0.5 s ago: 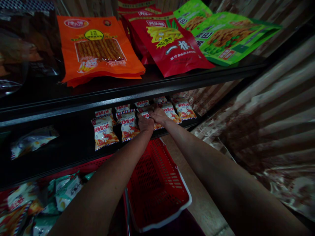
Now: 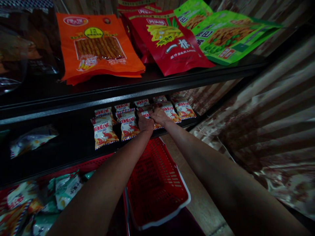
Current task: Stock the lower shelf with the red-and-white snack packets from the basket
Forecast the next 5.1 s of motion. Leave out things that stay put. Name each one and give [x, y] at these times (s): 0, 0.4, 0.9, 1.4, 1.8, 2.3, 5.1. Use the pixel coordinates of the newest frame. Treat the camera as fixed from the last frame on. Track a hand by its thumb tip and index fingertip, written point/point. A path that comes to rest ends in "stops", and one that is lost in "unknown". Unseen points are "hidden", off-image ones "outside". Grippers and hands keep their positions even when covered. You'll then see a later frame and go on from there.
red-and-white snack packet: hidden hidden hidden hidden [106, 218] [106, 218] [99, 210]
left hand: [149, 120]/[142, 113] [148, 119]/[141, 111] [148, 129]/[146, 117] [102, 197]/[112, 179] outside outside outside
right hand: [149, 110]/[150, 112] [149, 111]/[151, 109] [159, 110]/[157, 106] [153, 162]/[144, 156] outside outside [85, 221]/[88, 217]

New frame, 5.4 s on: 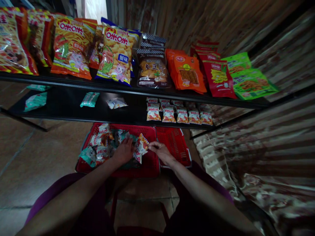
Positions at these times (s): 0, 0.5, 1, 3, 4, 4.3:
red-and-white snack packet: [141, 146] [138, 149] [140, 147] [142, 141] [146, 143] [143, 137]
left hand: [134, 147]/[134, 140] [141, 136]/[139, 137] [138, 134]/[136, 135] [133, 133]/[130, 136] [139, 142]/[135, 143] [139, 141]/[135, 142]
right hand: [149, 147]/[149, 147] [149, 143]/[149, 144] [150, 140]/[147, 134] [156, 137]/[157, 135] [159, 134]/[158, 133] [158, 136]/[159, 135]

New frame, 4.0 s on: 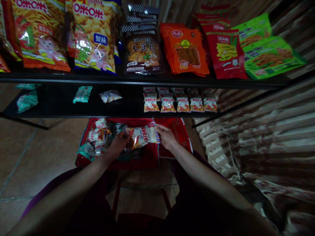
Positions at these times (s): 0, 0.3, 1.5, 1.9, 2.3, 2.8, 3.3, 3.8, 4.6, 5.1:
red-and-white snack packet: [143, 136] [139, 130] [152, 135] [153, 135] [151, 134] [151, 137] [147, 145] [136, 131] [138, 132] [138, 137]
left hand: [132, 137]/[129, 138] [132, 136]/[129, 136] [148, 149]/[149, 150] [148, 149]/[148, 147] [147, 145]/[146, 147] [144, 150]/[146, 139] [139, 132]/[139, 134] [123, 125]/[124, 124] [122, 128]/[123, 128] [123, 132]/[122, 131]
right hand: [154, 127]/[154, 125] [152, 129]/[154, 127] [158, 124]/[160, 123] [158, 124]/[159, 123] [160, 122]/[161, 122] [158, 125]/[158, 125] [151, 130]/[150, 129] [149, 137]/[149, 135] [146, 139]/[147, 137] [144, 140]/[145, 141]

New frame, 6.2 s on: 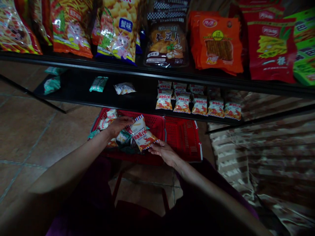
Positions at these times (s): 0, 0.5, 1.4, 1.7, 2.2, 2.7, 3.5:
red-and-white snack packet: [143, 134] [139, 132] [154, 137] [159, 129] [155, 129] [153, 132] [158, 130]
left hand: [134, 122]/[134, 122] [131, 119]/[131, 121] [144, 124]/[145, 126] [150, 139]/[152, 141] [154, 140]/[153, 137] [151, 144]/[150, 141] [151, 137]/[145, 122]
right hand: [150, 144]/[150, 142] [150, 144]/[150, 140] [161, 128]/[160, 131] [168, 125]/[171, 129] [167, 125]/[171, 128] [169, 123]/[170, 126] [169, 121]/[170, 125]

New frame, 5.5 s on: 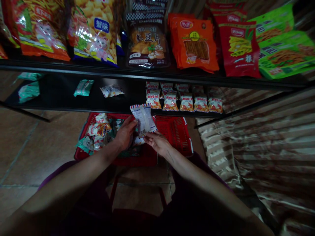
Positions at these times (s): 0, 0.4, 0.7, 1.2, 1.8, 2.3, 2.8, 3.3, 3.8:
red-and-white snack packet: [144, 121] [138, 128] [138, 129] [139, 128] [137, 132] [139, 128] [138, 121] [147, 133] [145, 129]
right hand: [144, 134]/[148, 132] [142, 140]/[146, 138] [144, 139]/[147, 137] [143, 140]/[146, 137] [142, 143]/[144, 140] [143, 140]/[145, 137] [147, 135]/[146, 133] [158, 123]/[159, 123] [161, 123]/[162, 123]

